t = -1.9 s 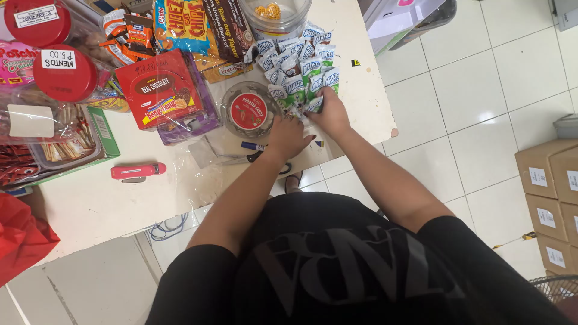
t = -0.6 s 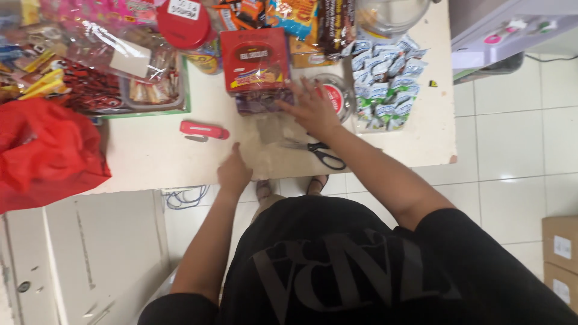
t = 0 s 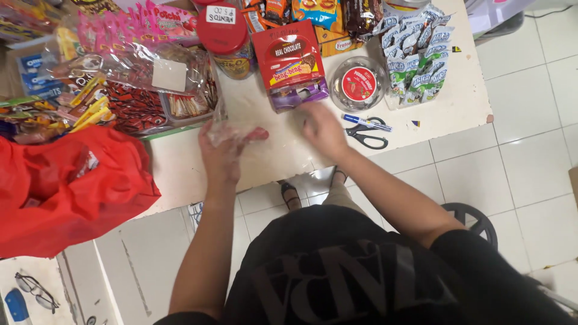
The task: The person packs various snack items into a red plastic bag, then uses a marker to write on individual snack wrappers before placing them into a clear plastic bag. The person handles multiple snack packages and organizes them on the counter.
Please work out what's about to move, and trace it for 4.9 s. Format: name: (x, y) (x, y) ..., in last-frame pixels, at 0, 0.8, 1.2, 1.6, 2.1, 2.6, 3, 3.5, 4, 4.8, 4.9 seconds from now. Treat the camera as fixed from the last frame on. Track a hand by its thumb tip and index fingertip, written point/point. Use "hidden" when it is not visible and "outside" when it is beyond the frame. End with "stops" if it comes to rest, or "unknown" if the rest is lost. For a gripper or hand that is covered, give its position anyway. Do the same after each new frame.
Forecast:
clear plastic bag with white label: (230, 126) (316, 87) (540, 59) outside outside outside (328, 50) (380, 13) outside (533, 59) (503, 59)
clear plastic bag with white label: (149, 70) (149, 70) (149, 70) (149, 70) (149, 70) (149, 70) (151, 74) (141, 17) outside (525, 41) (507, 44)
left hand: (235, 137)/(212, 118) (307, 102)/(301, 85) (524, 113)/(563, 75) outside outside (261, 83)/(222, 86) (176, 76)/(163, 107) (190, 55)/(183, 49) outside (518, 69)/(513, 57) (503, 68)/(491, 54)
right hand: (308, 125)/(302, 107) (347, 128)/(352, 94) (577, 70)/outside outside outside outside (344, 58)/(327, 47) (388, 26)/outside outside (537, 57)/(531, 50) (512, 57)/(514, 49)

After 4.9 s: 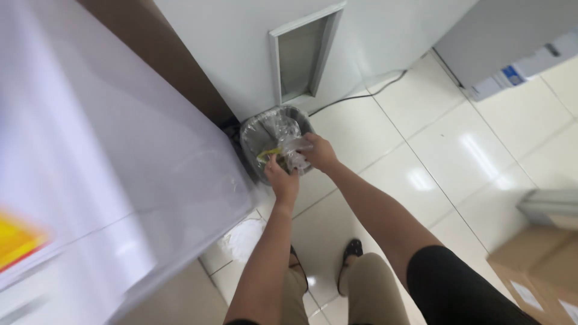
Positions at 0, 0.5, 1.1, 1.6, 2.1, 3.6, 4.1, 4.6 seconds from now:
clear plastic bag with white label: (298, 151) (276, 135) hidden hidden hidden hidden hidden hidden
clear plastic bag with white label: (285, 140) (270, 131) hidden hidden hidden hidden hidden hidden
left hand: (296, 168)/(275, 155) (284, 153)/(271, 136) (293, 186)/(283, 163) outside outside outside outside outside
right hand: (301, 152)/(303, 137) (287, 143)/(282, 139) (286, 163)/(273, 152) outside outside outside outside unknown

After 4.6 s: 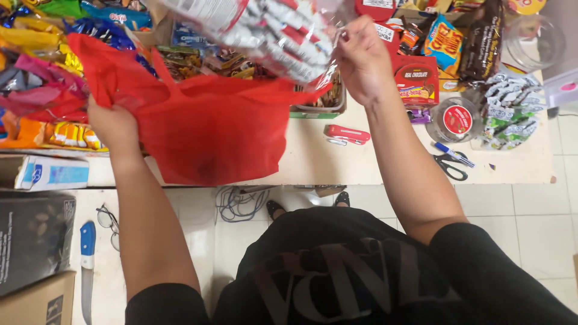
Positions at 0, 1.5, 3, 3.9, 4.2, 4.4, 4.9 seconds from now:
red bag: (203, 122) (214, 127) (214, 127) (214, 127) (214, 127) (237, 131) (252, 117)
clear plastic snack bag: (266, 32) (378, 153) stops
strip of red and white snack packets: (275, 36) (380, 153) stops
long dark brown snack pack: hidden (463, 38) (520, 15) (457, 62) (393, 11) (319, 15) (256, 22)
blue and orange chips packet: (443, 43) (443, 43) (522, 24) (524, 6) (346, 34) (257, 32) (213, 31)
left hand: (110, 106)/(101, 86) (410, 61)/(404, 57) (434, 55)/(434, 52) (468, 20)/outside (322, 40)/(315, 12) (206, 115)/(199, 94) (208, 83)/(206, 68)
right hand: (344, 35)/(355, 30) (454, 74)/(492, 46) (516, 54)/(520, 25) (505, 81)/(505, 42) (414, 58)/(402, 2) (338, 45)/(315, 12) (274, 54)/(257, 21)

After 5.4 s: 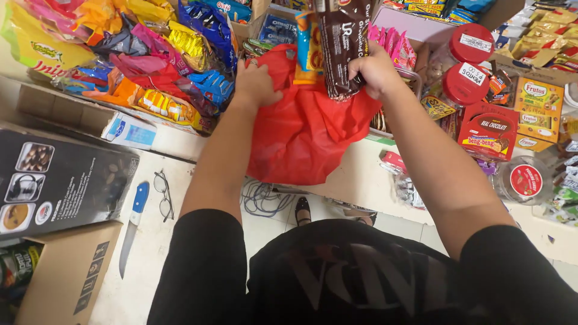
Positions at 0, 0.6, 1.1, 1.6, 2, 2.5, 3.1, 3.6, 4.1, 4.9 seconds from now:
red bag: (303, 122) (302, 131) (298, 139) (293, 145) (279, 132) (215, 134) stops
clear plastic snack bag: (406, 191) (406, 191) (406, 191) (406, 191) (406, 191) (411, 200) (399, 199) (407, 198) (434, 193) (443, 142)
strip of red and white snack packets: (409, 193) (409, 193) (409, 193) (409, 193) (409, 193) (412, 200) (395, 201) (400, 201) (423, 196) (431, 142)
long dark brown snack pack: (343, 45) (347, 43) (311, 56) (275, 125) hidden hidden hidden hidden hidden hidden
blue and orange chips packet: (309, 47) (306, 44) (266, 74) hidden hidden hidden hidden hidden hidden hidden
left hand: (277, 94)/(265, 84) (254, 65)/(255, 61) (237, 82)/(228, 19) (245, 115)/(244, 47) (230, 76)/(209, 36) (411, 196)/(422, 185) (419, 189)/(414, 179) (423, 186)/(416, 184) (445, 184)/(443, 181) (424, 134)/(418, 138)
right hand: (351, 73)/(345, 47) (352, 75)/(347, 48) (330, 88)/(312, 67) (297, 130)/(278, 112) (364, 124)/(360, 106) (448, 209)/(464, 216) (446, 204)/(446, 203) (447, 197)/(450, 202) (451, 195)/(458, 196) (475, 159)/(484, 152)

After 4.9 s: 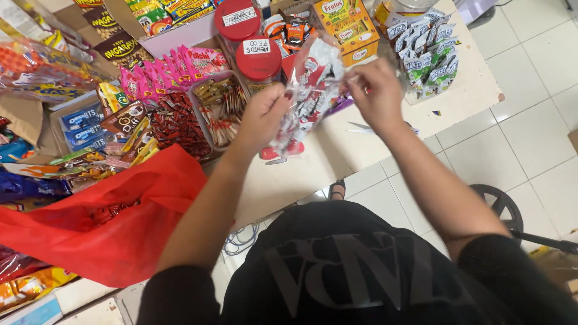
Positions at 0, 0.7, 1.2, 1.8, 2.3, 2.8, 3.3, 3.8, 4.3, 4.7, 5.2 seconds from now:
clear plastic snack bag: (309, 95) (288, 92) (171, 90) (256, 180) stops
strip of red and white snack packets: (309, 95) (291, 90) (383, 46) (362, 77) (368, 90) (384, 179) stops
blue and white marker: (411, 128) (411, 128) (411, 128) (411, 128) (390, 132) hidden hidden hidden hidden hidden hidden
left hand: (288, 100)/(286, 106) (261, 69)/(268, 77) (124, 85)/(133, 83) (284, 103)/(279, 87) (343, 126)/(344, 113) (364, 167)/(379, 158) (352, 180)/(362, 176) (335, 174)/(345, 161) (263, 219)/(269, 210) (212, 256)/(210, 248) (256, 268)/(253, 263)
right hand: (349, 87)/(350, 77) (278, 106)/(319, 44) (419, 41)/(408, 36) (377, 61)/(361, 64) (394, 141)/(395, 135) (392, 167)/(383, 157) (398, 165)/(391, 162) (397, 193)/(394, 189) (343, 237)/(338, 229) (317, 228)/(308, 224) (296, 221)/(288, 223)

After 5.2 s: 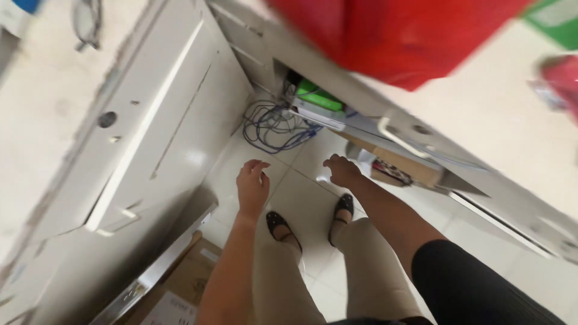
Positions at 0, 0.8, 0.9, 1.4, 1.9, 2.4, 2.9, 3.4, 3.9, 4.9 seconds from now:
left hand: (264, 176)/(269, 168) (272, 172)/(275, 163) (279, 189)/(282, 173) outside outside outside outside unknown
right hand: (336, 179)/(325, 169) (333, 164)/(331, 162) (327, 184)/(322, 183) outside outside outside outside unknown

